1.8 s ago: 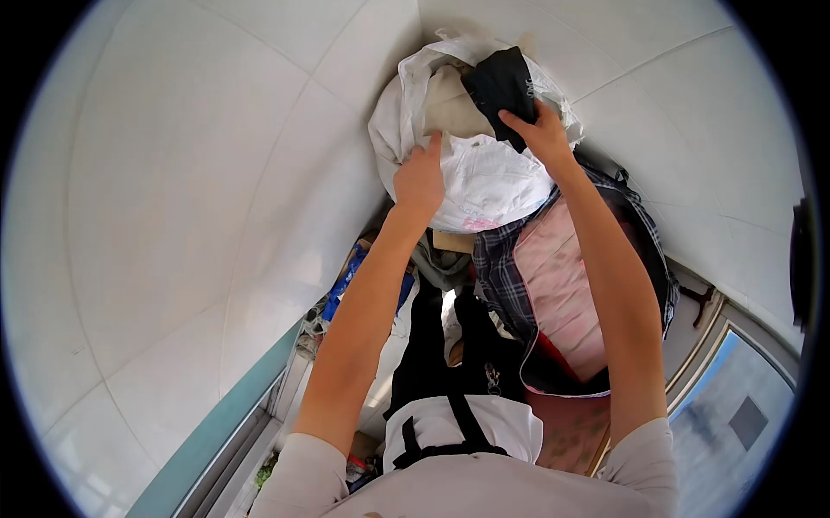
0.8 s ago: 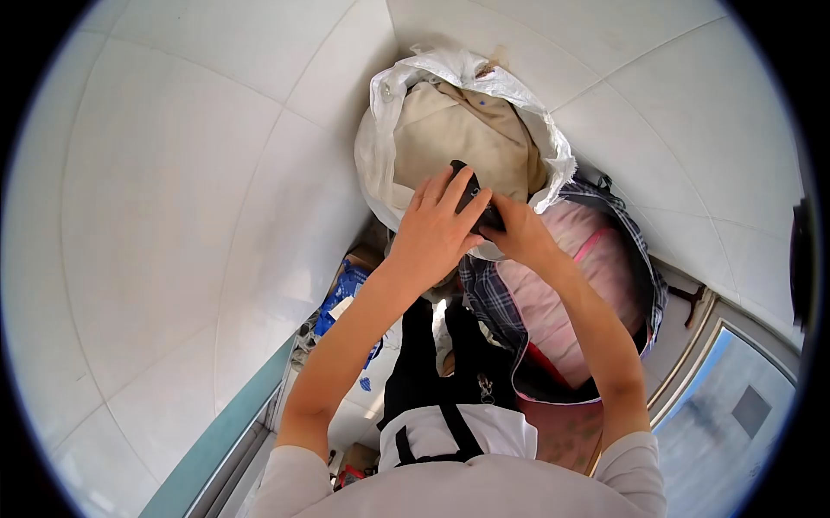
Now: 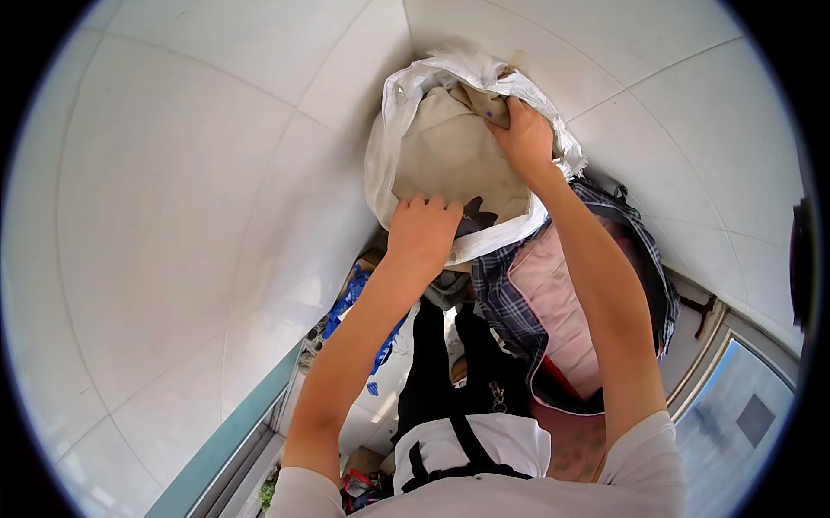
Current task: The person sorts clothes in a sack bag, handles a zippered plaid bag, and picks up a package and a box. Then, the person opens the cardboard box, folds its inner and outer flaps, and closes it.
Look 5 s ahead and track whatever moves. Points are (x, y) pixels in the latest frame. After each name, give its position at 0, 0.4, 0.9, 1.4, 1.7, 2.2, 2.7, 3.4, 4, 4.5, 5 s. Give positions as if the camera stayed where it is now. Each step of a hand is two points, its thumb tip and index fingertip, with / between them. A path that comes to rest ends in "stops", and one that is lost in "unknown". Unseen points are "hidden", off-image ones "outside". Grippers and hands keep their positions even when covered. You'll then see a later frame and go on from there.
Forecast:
white woven sack: (467, 155) (480, 158) (475, 165) (475, 166) (467, 162) (433, 168) (443, 170) (464, 170) (493, 186) (490, 185) (476, 184)
small black garment with white lettering: (473, 218) (462, 251) (460, 264) (456, 268) (453, 253) (453, 264) (462, 269) (438, 261) (455, 306) stops
beige and cream garment: (460, 153) (483, 194) (465, 204) (467, 207) (489, 181) (563, 162) (607, 196) (490, 188) (508, 182) (515, 174) (480, 189)
left hand: (439, 237)/(447, 216) (432, 253)/(452, 197) (428, 255)/(447, 218) (424, 262)/(444, 221) (422, 259)/(428, 223) (423, 268)/(433, 252) (429, 275)/(442, 258) (413, 275)/(415, 263) (405, 316)/(427, 303) (409, 321)/(434, 305) (412, 312)/(426, 302)
right hand: (490, 129)/(508, 109) (478, 242)/(465, 202) (505, 198)/(512, 160) (499, 212)/(507, 189) (538, 172)/(535, 166) (659, 164)/(641, 144) (696, 199)/(675, 169) (501, 167)/(517, 174) (536, 147)/(547, 160) (564, 148)/(558, 159) (494, 187)/(509, 175)

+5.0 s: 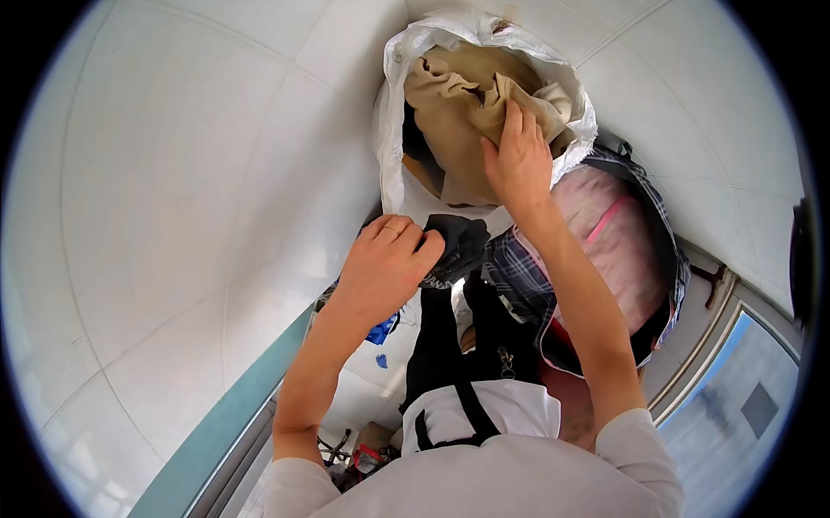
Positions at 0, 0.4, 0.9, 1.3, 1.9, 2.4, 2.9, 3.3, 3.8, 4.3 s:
white woven sack: (473, 123) (463, 129) (435, 124) (421, 129) (441, 126) (458, 128) (477, 139) (483, 134) (464, 143) (482, 148)
small black garment with white lettering: (455, 247) (438, 241) (424, 232) (415, 233) (433, 232) (436, 222) (452, 237) (470, 235) (445, 240) (459, 253)
beige and cream garment: (477, 127) (483, 114) (499, 97) (506, 101) (528, 99) stops
mustard yellow and grey garment: (415, 170) (415, 170) (415, 170) (415, 170) (415, 170) (415, 170) (415, 170) (415, 163) (443, 165) (453, 175)
large black garment: (414, 136) (414, 136) (414, 136) (414, 136) (424, 127) (455, 133) (447, 137) (442, 117) stops
left hand: (413, 253)/(427, 241) (401, 265)/(418, 236) (406, 248)/(414, 233) (405, 257)/(415, 232) (412, 254)/(425, 230) (412, 246)/(423, 221) (416, 253)/(430, 236) (423, 263)/(442, 238) (409, 267)/(424, 243) (414, 275)/(434, 251)
right hand: (493, 131)/(507, 120) (463, 146)/(464, 135) (429, 117)/(450, 102) (495, 82)/(507, 69) (426, 169)/(440, 128) (493, 102)/(493, 80) (472, 129)/(480, 107) (441, 190)/(437, 188) (457, 140)/(466, 136) (464, 154)/(466, 150)

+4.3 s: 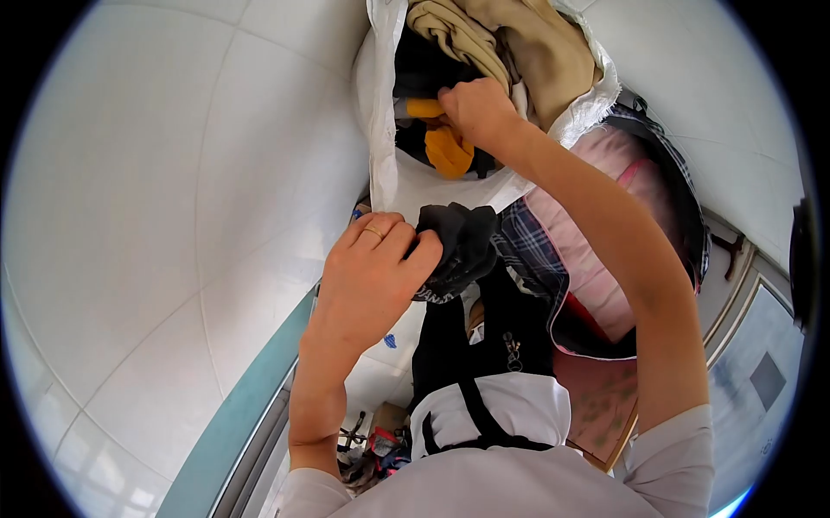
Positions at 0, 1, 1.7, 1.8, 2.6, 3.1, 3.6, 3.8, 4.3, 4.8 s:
white woven sack: (477, 101) (482, 96) (480, 77) (466, 74) (462, 97) (458, 100) (454, 98) (463, 106) (425, 104) (463, 90)
small black garment with white lettering: (456, 249) (468, 159) (430, 133) stops
beige and cream garment: (542, 58) (514, 57) (471, 78) stops
left hand: (404, 270)/(425, 240) (433, 159)/(459, 125) (392, 117)/(384, 106) (388, 137)/(379, 128) (384, 167)/(401, 182) (441, 160)/(441, 186) (491, 164)/(496, 192) (505, 218)/(504, 239) (364, 130)/(413, 158) (501, 303)/(493, 302)
right hand: (455, 115)/(457, 111) (550, 70)/(576, 40) (459, 113)/(469, 91) (529, 31)/(552, 9) (435, 183)/(464, 184) (581, 80)/(616, 82) (557, 55)/(563, 56) (580, 97)/(577, 89) (610, 125)/(619, 102) (670, 359)/(693, 358)

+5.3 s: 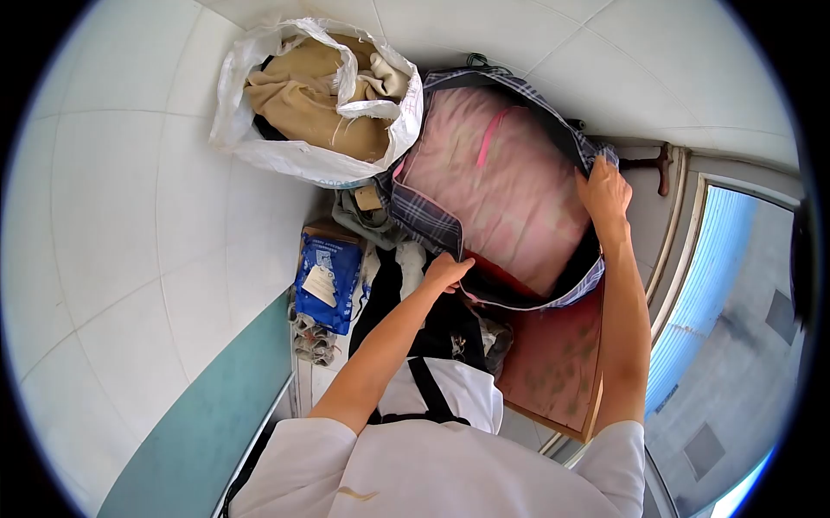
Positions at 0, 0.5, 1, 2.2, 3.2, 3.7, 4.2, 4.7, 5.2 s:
plaid zippered bag with pink bedding: (499, 188) (493, 212) (490, 225) (498, 234) (472, 251) (492, 266) (514, 275) (521, 277) (513, 281)
left hand: (473, 259)/(456, 269) (458, 266)/(455, 284) (437, 280)/(431, 295) (463, 279)/(455, 292) (452, 326)/(450, 340) (460, 316)/(463, 330) (482, 356)/(485, 369) (489, 353)/(493, 367) (506, 359)/(510, 372)
right hand: (581, 170)/(596, 170) (568, 236)/(580, 240) (527, 288)/(540, 296) (536, 307)/(540, 320) (580, 311)/(597, 317) (596, 338)/(618, 333) (609, 356)/(609, 349) (604, 355)/(598, 353) (602, 373)/(607, 365)

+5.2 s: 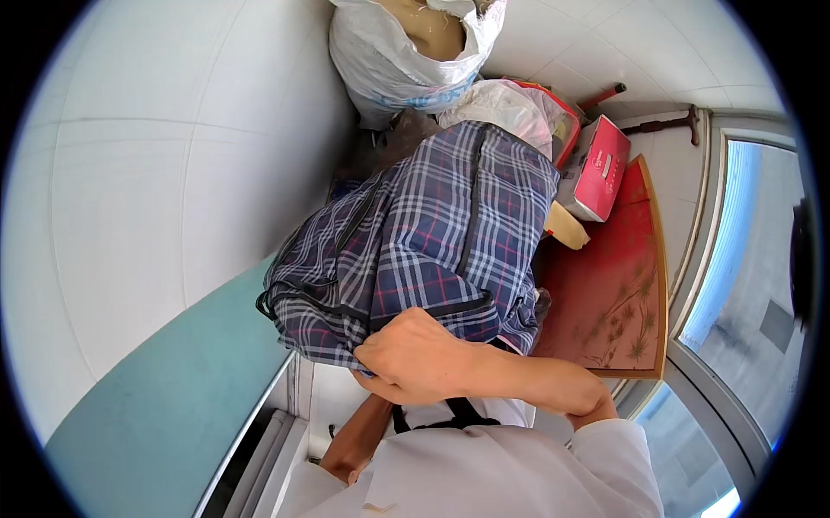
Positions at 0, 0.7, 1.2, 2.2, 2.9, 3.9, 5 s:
plaid zippered bag with pink bedding: (418, 246) (443, 244) (415, 255) (315, 339) (337, 394) (327, 379) (324, 375)
left hand: (423, 335)/(427, 350) (374, 417)/(379, 422) outside/(401, 498) (303, 447)/(323, 453) (317, 462)/(321, 462) (336, 445)/(337, 443) (330, 450)/(333, 447)
right hand: (364, 372)/(396, 367) outside outside (236, 472)/(233, 462) (262, 493)/(260, 491) (276, 437)/(278, 433) (382, 433)/(392, 432)

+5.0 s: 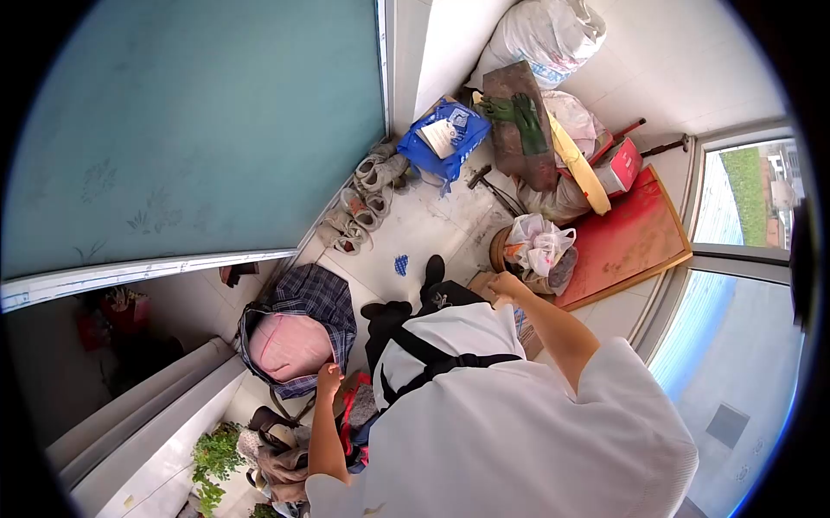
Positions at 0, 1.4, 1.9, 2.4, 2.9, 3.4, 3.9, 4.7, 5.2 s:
black hand air pump: (495, 190) (495, 190) (495, 190) (502, 196) (526, 183) (590, 205) (610, 205) (607, 206) (608, 189)
left hand: (336, 367)/(338, 366) (390, 256)/(390, 261) unknown
right hand: (488, 284)/(494, 289) (546, 214)/(544, 217) (490, 180)/(491, 180) (471, 182)/(480, 184) (504, 179)/(517, 181) (587, 201)/(587, 207) (598, 203)/(596, 206) (603, 201)/(599, 206) (587, 157)/(590, 161)

